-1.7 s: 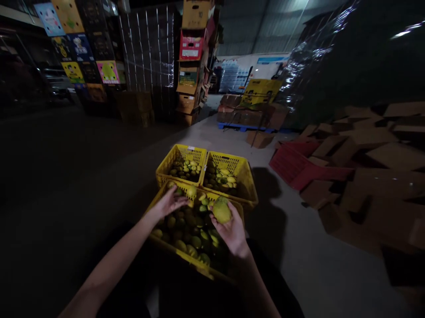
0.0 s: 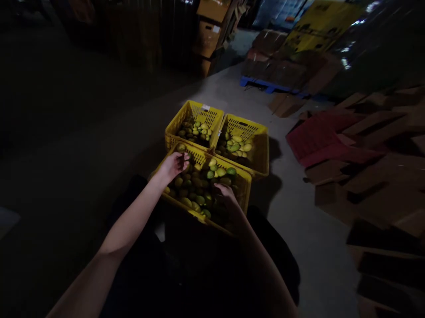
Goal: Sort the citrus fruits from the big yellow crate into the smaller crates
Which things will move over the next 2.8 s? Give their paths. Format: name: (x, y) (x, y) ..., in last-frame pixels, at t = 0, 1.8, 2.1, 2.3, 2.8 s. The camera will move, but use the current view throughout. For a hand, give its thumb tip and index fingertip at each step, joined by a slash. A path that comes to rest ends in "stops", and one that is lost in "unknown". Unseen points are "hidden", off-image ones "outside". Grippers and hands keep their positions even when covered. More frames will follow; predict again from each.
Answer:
large yellow citrus fruit: hidden (265, 190) (259, 187) (249, 187) (228, 183)
yellow citrus fruit: hidden hidden (193, 171) (200, 172) (213, 176)
left hand: (181, 155)/(186, 154) (196, 163)/(192, 165) (198, 169)/(191, 169) (197, 178)/(195, 171) (217, 185)/(216, 171)

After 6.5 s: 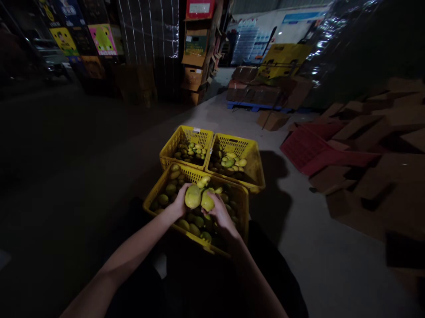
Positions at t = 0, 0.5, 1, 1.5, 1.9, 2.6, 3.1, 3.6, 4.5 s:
large yellow citrus fruit: (208, 201) (195, 198) (192, 202) (212, 190) (212, 190) (206, 197) (211, 202) (212, 203) (212, 206)
yellow citrus fruit: (193, 196) (192, 192) (192, 188) (191, 183) (192, 183) (189, 188) (188, 189) (186, 189) (186, 195)
left hand: (191, 183)/(196, 191) (192, 184)/(198, 186) (193, 183)/(194, 184) (200, 191)/(194, 177) (201, 193)/(195, 178) (188, 178)/(195, 182) (187, 177)/(193, 183) (187, 177)/(195, 184) (188, 178)/(197, 190)
right hand: (207, 192)/(207, 195) (192, 202)/(198, 185) (187, 208)/(196, 189) (206, 194)/(217, 182) (206, 194)/(217, 183) (211, 189)/(206, 191) (214, 187)/(206, 190) (217, 187)/(207, 191) (218, 190)/(204, 193)

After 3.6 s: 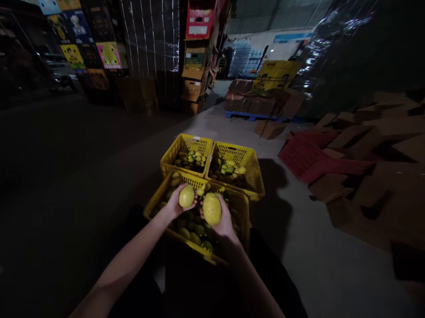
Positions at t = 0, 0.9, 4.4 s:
left hand: (188, 183)/(195, 191) (188, 185)/(197, 196) (167, 176)/(171, 176)
right hand: (217, 193)/(207, 198) (218, 197)/(204, 200) (209, 220)/(212, 211)

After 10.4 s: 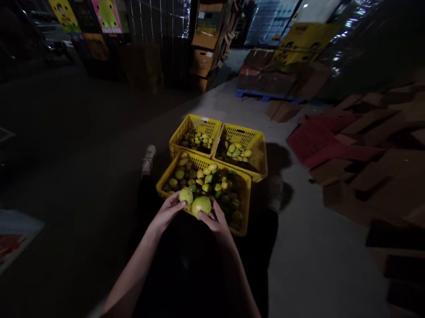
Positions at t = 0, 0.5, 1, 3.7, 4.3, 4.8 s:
large green citrus fruit: (201, 207) (209, 206) (211, 203) hidden hidden hidden
left hand: (186, 202)/(189, 192) (193, 209)/(191, 192) (194, 209)/(193, 194) (190, 205)/(190, 206) (188, 200)/(187, 203) (190, 201)/(186, 203)
right hand: (198, 211)/(201, 199) (202, 214)/(209, 196) (203, 209)/(213, 195) (224, 227)/(224, 229) (202, 203)/(201, 203) (182, 175)/(182, 172)

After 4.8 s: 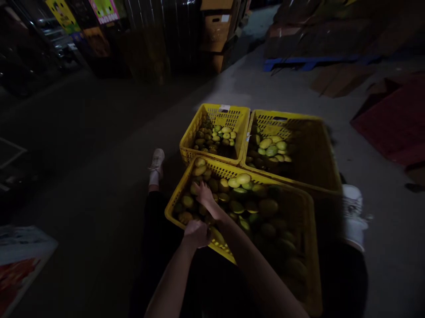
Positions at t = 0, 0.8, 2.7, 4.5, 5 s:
big yellow crate: (242, 226) (235, 222) stops
large yellow-green citrus fruit: hidden (234, 235) outside hidden outside
small yellow citrus fruit: hidden hidden (216, 315) (210, 287) (213, 281)
left hand: (210, 232)/(205, 231) (197, 188)/(199, 182) outside/(228, 304) (202, 261)/(217, 274) (204, 262)/(221, 280)
right hand: (197, 191)/(197, 186) (233, 243)/(242, 226) outside/(271, 299) unknown

